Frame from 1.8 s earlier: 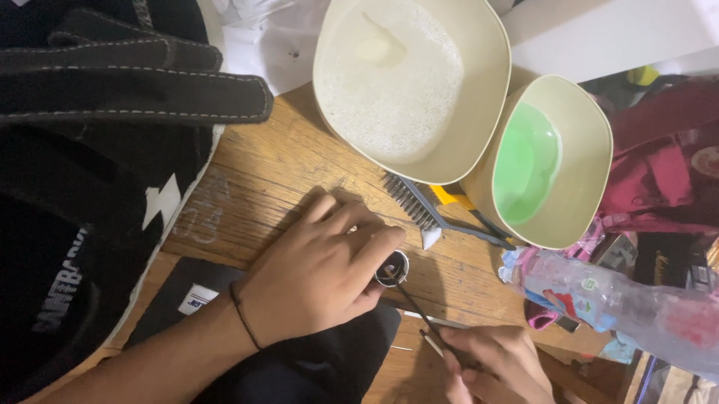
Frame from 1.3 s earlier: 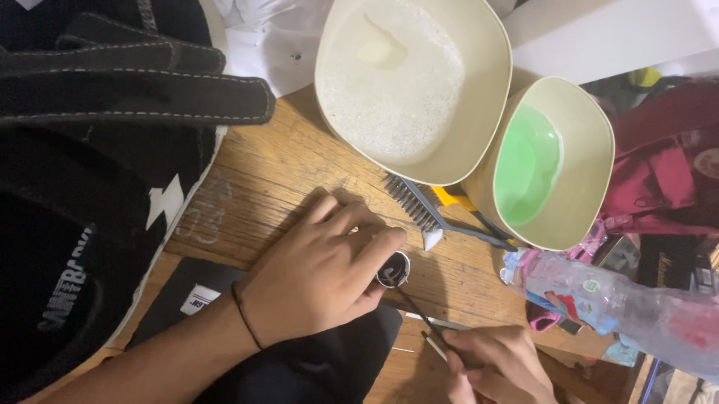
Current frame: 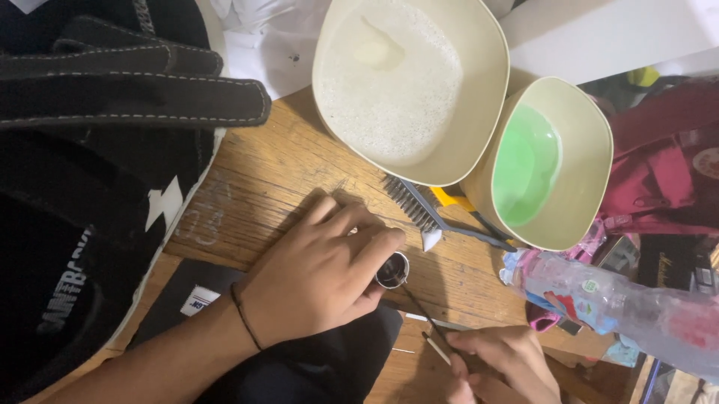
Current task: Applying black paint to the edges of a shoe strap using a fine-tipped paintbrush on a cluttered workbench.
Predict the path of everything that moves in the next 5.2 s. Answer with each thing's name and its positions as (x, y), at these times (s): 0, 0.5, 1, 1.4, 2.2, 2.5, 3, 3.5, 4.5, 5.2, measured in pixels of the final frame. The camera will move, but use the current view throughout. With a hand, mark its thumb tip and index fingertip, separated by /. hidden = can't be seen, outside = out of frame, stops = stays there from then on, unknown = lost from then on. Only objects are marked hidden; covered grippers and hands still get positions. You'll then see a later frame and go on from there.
thin black paintbrush: (443, 336) (451, 338) (488, 331) (493, 328) (511, 315) (509, 323) (505, 309) (542, 329) (518, 330) (505, 340)
black sneaker with velcro straps: (97, 189) (97, 189) (97, 189) (97, 189) (53, 149) (103, 102) (19, 113) (12, 403) outside outside
left hand: (378, 277)/(400, 232) (378, 282)/(398, 238) (378, 297)/(398, 248) (400, 370)/(392, 349) outside outside/(100, 185) outside/(82, 203) outside (13, 379)/(74, 399) (195, 340)/outside
right hand: (453, 371)/(455, 344) (470, 369)/(469, 352) (517, 351)/(545, 361) (515, 346)/(541, 358) (533, 332)/(554, 339) (539, 343)/(559, 345) (529, 327)/(545, 327) (566, 343)/(587, 350) (548, 349)/(571, 356) (535, 357)/(559, 366)

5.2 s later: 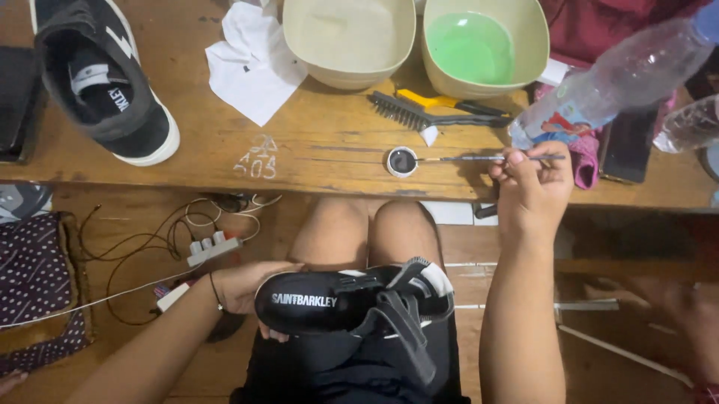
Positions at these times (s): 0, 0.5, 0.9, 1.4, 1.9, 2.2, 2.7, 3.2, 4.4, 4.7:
thin black paintbrush: (490, 158) (495, 168) (496, 170) (496, 179) (502, 175) (500, 174) (512, 182) (465, 283) (457, 292) (456, 289)
black sneaker with velcro straps: (355, 301) (357, 280) (363, 279) (363, 279) (366, 270) (367, 269) (374, 263) (369, 260) stops
left hand: (297, 263)/(297, 318) (278, 219)/(301, 265) (220, 254)/(213, 297) (246, 320)/(265, 335) (382, 322)/(412, 315) (394, 327)/(417, 322) (375, 338)/(402, 337) (370, 332)/(398, 336) (373, 337)/(401, 338) (374, 338)/(403, 339)
right hand: (517, 156)/(539, 153) (519, 167)/(541, 165) (513, 170)/(537, 168) (513, 180)/(537, 179) (519, 175)/(544, 174) (519, 173)/(543, 171) (541, 178)/(556, 173) (486, 271)/(497, 258) (475, 280)/(488, 267) (475, 276)/(490, 264)

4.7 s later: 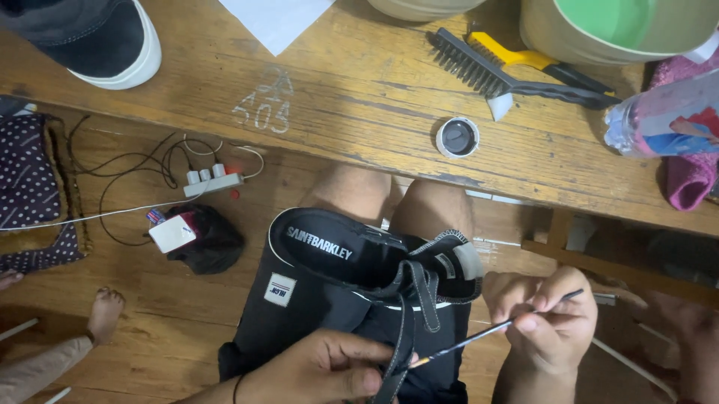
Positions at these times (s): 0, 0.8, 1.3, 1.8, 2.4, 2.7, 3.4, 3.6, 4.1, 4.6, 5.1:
thin black paintbrush: (492, 330) (496, 320) (500, 327) (508, 332) (509, 346) (508, 346) (508, 338) (511, 335) (507, 342) (509, 340) (510, 348)
left hand: (375, 381)/(409, 371) (377, 382)/(407, 372) (375, 385)/(408, 370) (377, 386)/(409, 372) (377, 386)/(410, 372) (379, 387)/(410, 374) (379, 388)/(414, 382) (380, 390)/(410, 382) (378, 393)/(409, 378) (379, 394)/(405, 385) (377, 392)/(411, 384)
right hand: (522, 319)/(546, 307) (525, 309)/(548, 299) (529, 317)/(553, 308) (538, 328)/(563, 317) (542, 339)/(570, 330) (539, 343)/(566, 331) (538, 330)/(564, 322) (543, 329)/(568, 319) (539, 332)/(563, 321) (542, 336)/(568, 326) (545, 344)/(569, 331)

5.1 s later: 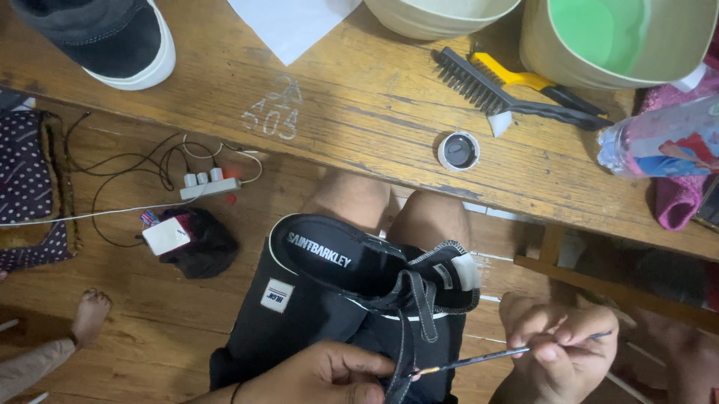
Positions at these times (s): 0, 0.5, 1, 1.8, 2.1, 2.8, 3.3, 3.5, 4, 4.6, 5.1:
thin black paintbrush: (508, 353) (505, 355) (503, 337) (492, 332) (493, 333) (504, 335) (507, 332) (508, 335) (510, 334) (534, 327) (558, 233)
right hand: (542, 351)/(566, 338) (536, 347)/(562, 340) (540, 324)/(557, 315) (525, 318)/(546, 307) (526, 322)/(549, 307) (531, 333)/(563, 316) (533, 330)/(565, 312) (534, 334)/(566, 317) (536, 331)/(568, 314) (562, 325)/(596, 313) (559, 237)/(616, 262)

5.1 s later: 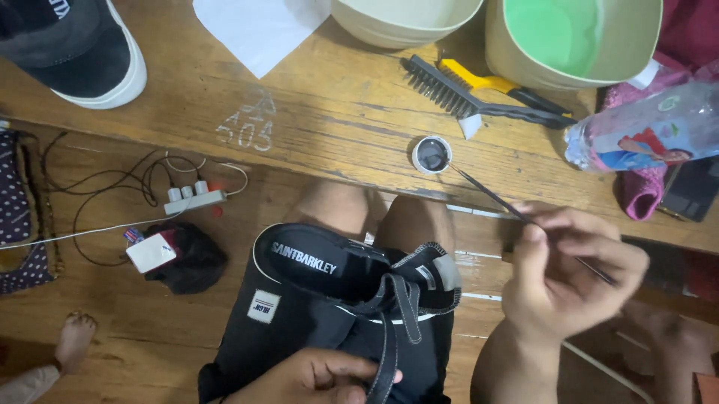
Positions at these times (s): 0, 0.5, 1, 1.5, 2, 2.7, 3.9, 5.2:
thin black paintbrush: (530, 221) (534, 216) (561, 289) (493, 327) (479, 326) (496, 316) (497, 315) (469, 400)
black sneaker with velcro straps: (357, 273) (359, 274) (359, 267) (363, 267) (362, 267) (364, 265) (364, 263) (331, 298)
left hand: (359, 394)/(390, 385) (359, 392)/(377, 376) (358, 387)/(380, 375) (361, 385)/(384, 375) (361, 384)/(384, 379) (358, 382)/(383, 376) (357, 380)/(380, 371) outside/(363, 400)
right hand: (532, 225)/(585, 246) (540, 216)/(591, 240) (599, 291)/(630, 281) (521, 315)/(544, 295) (506, 314)/(528, 295) (525, 304)/(545, 287) (524, 303)/(546, 288) (504, 397)/(536, 392)

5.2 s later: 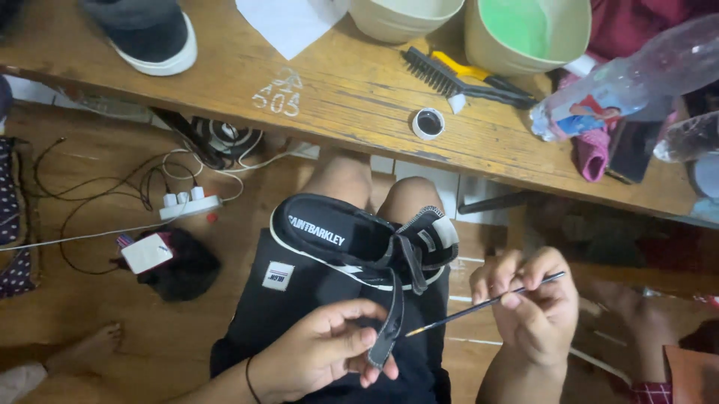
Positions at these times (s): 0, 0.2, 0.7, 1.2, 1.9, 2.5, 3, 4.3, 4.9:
thin black paintbrush: (481, 305) (491, 330) (483, 380) (495, 367) (482, 337) (477, 328) (455, 311) (503, 282) (511, 155)
black sneaker with velcro straps: (362, 241) (346, 261) (333, 285) (369, 270) (381, 250) (373, 246) stops
left hand: (371, 335)/(391, 326) (352, 356)/(377, 342) (329, 389)/(355, 366) (336, 387)/(364, 370) (348, 364)/(372, 357) (351, 354)/(379, 349) (347, 349)/(375, 340) (345, 346)/(371, 338) (340, 350)/(368, 341)
right hand: (508, 298)/(532, 287) (522, 327)/(546, 320) (516, 394)/(546, 392) (523, 374)/(553, 368) (505, 328)/(524, 324) (495, 315)/(516, 315) (467, 293)/(490, 291) (534, 272)/(560, 274) (515, 150)/(534, 161)

